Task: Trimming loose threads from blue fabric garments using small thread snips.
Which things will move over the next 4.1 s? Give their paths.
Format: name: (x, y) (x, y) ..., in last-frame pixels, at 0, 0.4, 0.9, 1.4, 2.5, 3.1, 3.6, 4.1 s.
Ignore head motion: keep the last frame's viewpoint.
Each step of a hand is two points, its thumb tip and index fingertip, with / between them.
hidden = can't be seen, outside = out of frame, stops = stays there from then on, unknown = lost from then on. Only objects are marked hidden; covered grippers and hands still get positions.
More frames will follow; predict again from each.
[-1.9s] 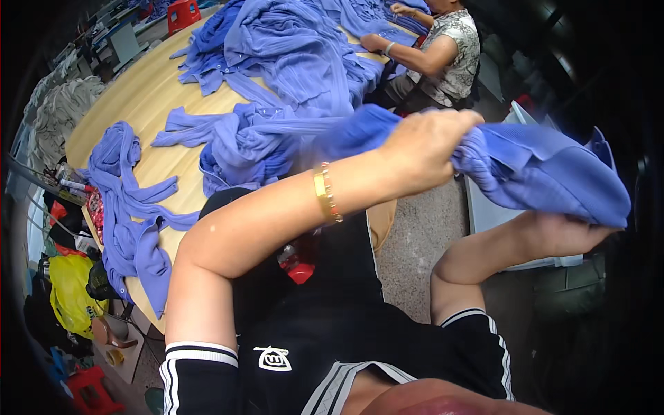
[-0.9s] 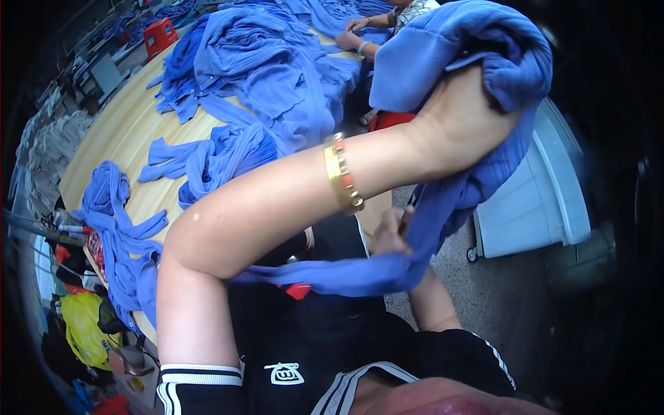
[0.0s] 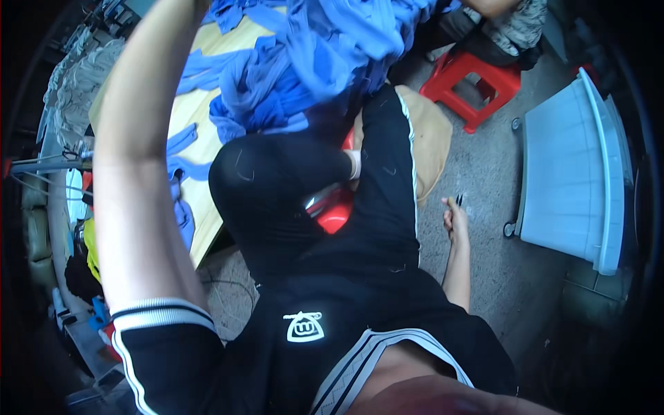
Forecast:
blue ribbed garment with metal bows: (254, 104) (252, 94) (215, 116) (221, 113) (205, 129) (220, 102) (181, 84) (275, 101)
small black thread snips: (460, 201) (474, 166) (408, 110) (423, 133) (353, 124) (269, 93) (347, 7) (407, 61)
left hand: outside (239, 74)/(240, 64) (229, 140)/(230, 125) (235, 139)/(235, 125) (176, 113)/(177, 99) (209, 92)/(215, 69) (53, 109)/(57, 93) (150, 118)/(125, 118)
right hand: (451, 197)/(442, 201) (463, 160)/(452, 159) (386, 108)/(374, 107) (394, 131)/(387, 116) (313, 142)/(312, 115) (244, 104)/(244, 103) (329, 9)/outside (407, 40)/(400, 26)

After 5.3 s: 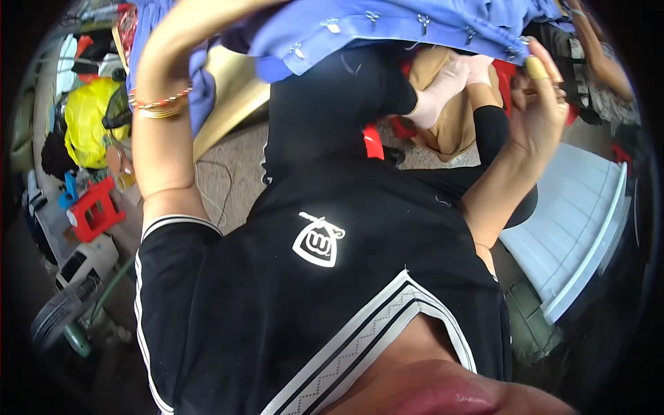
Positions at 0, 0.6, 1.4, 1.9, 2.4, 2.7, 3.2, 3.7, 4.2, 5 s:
blue ribbed garment with metal bows: (358, 23) (342, 37) (301, 39) (297, 31) (328, 20) (326, 17) (326, 14) (327, 12) (318, 13) (332, 5)
small black thread snips: hidden (506, 89) (345, 41) (327, 47) (442, 54) (398, 41) (391, 38) (387, 37) (381, 33) (372, 35)
left hand: outside (299, 72)/(298, 47) (288, 49)/(286, 42) (286, 46)/(286, 42) (331, 53)/(326, 32) (321, 40)/(319, 33) (319, 43)/(316, 29) (312, 30)/(306, 25) (311, 41)/(314, 32) (316, 27)/(319, 20)
right hand: (533, 60)/(528, 35) (472, 86)/(469, 72) (347, 58)/(333, 21) (342, 56)/(327, 26) (410, 55)/(411, 23) (389, 52)/(389, 17) (381, 53)/(382, 19) (377, 53)/(375, 18) (371, 45)/(364, 15) (369, 44)/(361, 20)

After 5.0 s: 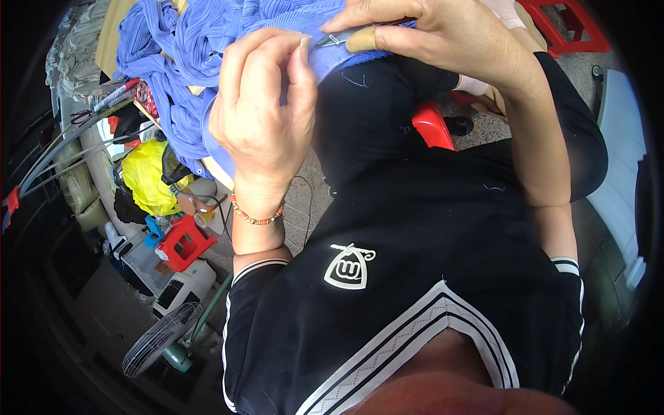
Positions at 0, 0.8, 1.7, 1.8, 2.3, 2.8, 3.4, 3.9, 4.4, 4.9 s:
blue ribbed garment with metal bows: (296, 21) (302, 84) (319, 75) (322, 72) (309, 74) (308, 69) (307, 67) (321, 64) (310, 62) (288, 71)
small black thread snips: (355, 33) (402, 80) (404, 70) (402, 73) (366, 89) (372, 80) (362, 86) (385, 62) (406, 49) (352, 68)
left hand: (299, 47)/(294, 42) (273, 134)/(268, 124) (305, 90)/(310, 82) (304, 92)/(307, 84) (312, 105)/(308, 104) (327, 101)/(309, 91) (329, 97)/(315, 96) (305, 82)/(280, 61) (288, 77)/(280, 65) (286, 91)/(278, 89)
right hand: (357, 46)/(333, 23) (388, 102)/(370, 70) (387, 94)/(361, 39) (393, 97)/(364, 47) (382, 98)/(357, 64) (384, 93)/(363, 56) (353, 67)/(334, 51) (376, 73)/(352, 43) (392, 65)/(375, 23) (373, 84)/(335, 48)

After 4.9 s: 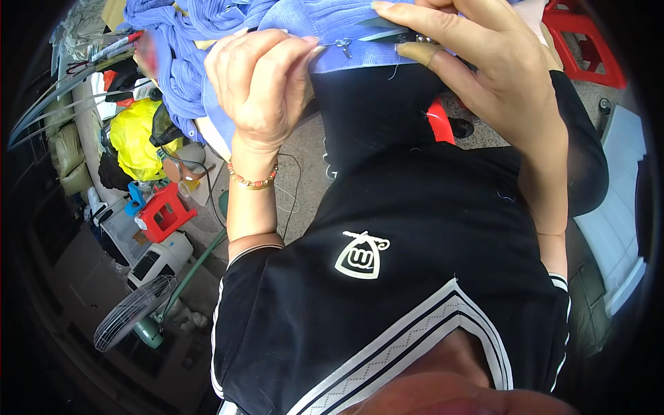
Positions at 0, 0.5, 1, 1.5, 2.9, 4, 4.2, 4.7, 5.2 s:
blue ribbed garment with metal bows: (327, 23) (326, 31) (313, 27) (330, 24) (357, 22) (356, 19) (357, 19) (363, 16) (354, 15)
small black thread snips: (403, 33) (396, 32) (363, 46) (398, 9) (454, 46) (461, 58) (462, 59) (456, 53) (436, 43)
left hand: (313, 48)/(309, 41) (316, 52)/(311, 46) (320, 51)/(307, 47) (319, 56)/(309, 49) (378, 69)/(373, 56) (378, 65)/(367, 57) (373, 64)/(364, 59) (353, 52)/(340, 49) (351, 45)/(335, 41)
right hand: (419, 55)/(392, 8) (420, 37)/(401, 16) (396, 52)/(383, 31) (414, 24)/outside (451, 62)/(443, 17) (457, 74)/(450, 29) (456, 74)/(451, 29) (450, 69)/(441, 25) (427, 48)/(417, 11)

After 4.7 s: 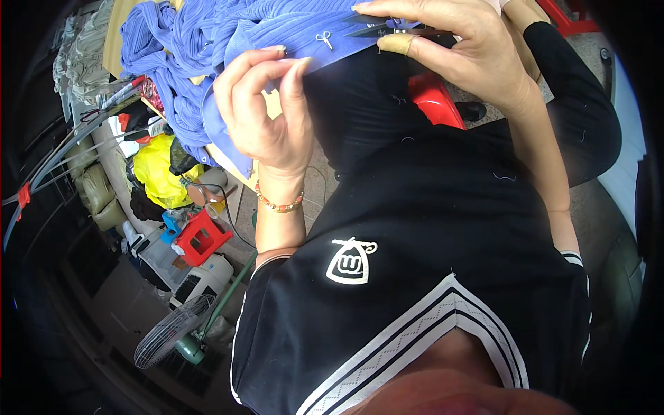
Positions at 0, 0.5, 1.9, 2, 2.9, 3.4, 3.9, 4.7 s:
small black thread snips: (392, 28) (376, 26) (390, 24) (393, 25) (393, 26) (397, 30) (390, 35) (392, 35)
left hand: (305, 60)/(289, 62) (300, 55)/(281, 56) (332, 72)/(342, 64) (344, 67)/(359, 59) (355, 78)/(315, 56) (331, 62)/(323, 55) (322, 66)/(311, 62) (352, 65)/(343, 60)
right hand: (394, 46)/(365, 7) (370, 34)/(346, 3) (392, 45)/(367, 4) (382, 40)/(357, 3) (394, 45)/(368, 4) (397, 49)/(371, 6) (391, 52)/(364, 7) (397, 56)/(372, 11)

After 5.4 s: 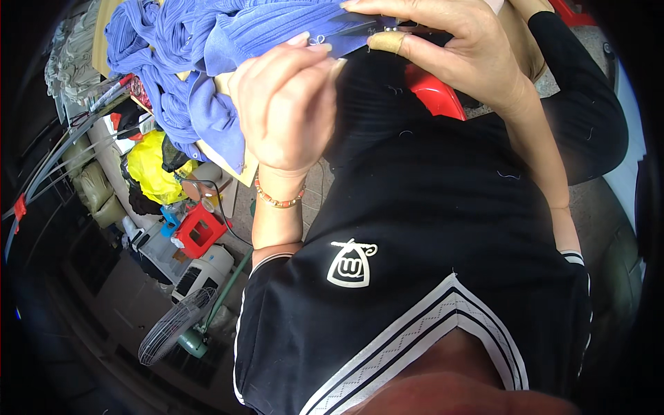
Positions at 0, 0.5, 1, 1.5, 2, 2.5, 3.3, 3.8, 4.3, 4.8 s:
blue ribbed garment with metal bows: (275, 23) (278, 12) (275, 6) (270, 9) (271, 13) (268, 14) (273, 10) (273, 11) (276, 10) (275, 28)
small black thread snips: (376, 26) (366, 30) (342, 26) (338, 31) (343, 34) (343, 35) (342, 30) (341, 31) (342, 34) (372, 40)
left hand: (330, 64)/(326, 63) (282, 38)/(260, 33) (280, 33)/(262, 28) (284, 34)/(266, 29) (286, 37)/(269, 34) (284, 38)/(266, 32) (283, 34)/(267, 31) (287, 36)/(264, 31) (288, 36)/(264, 31) (315, 77)/(290, 69)
right hand: (384, 42)/(356, 2) (380, 45)/(348, 1) (354, 38)/(331, 7) (359, 42)/(328, 10) (363, 43)/(333, 13) (361, 51)/(328, 17) (362, 42)/(328, 10) (361, 46)/(327, 17) (362, 49)/(323, 19) (392, 62)/(353, 30)

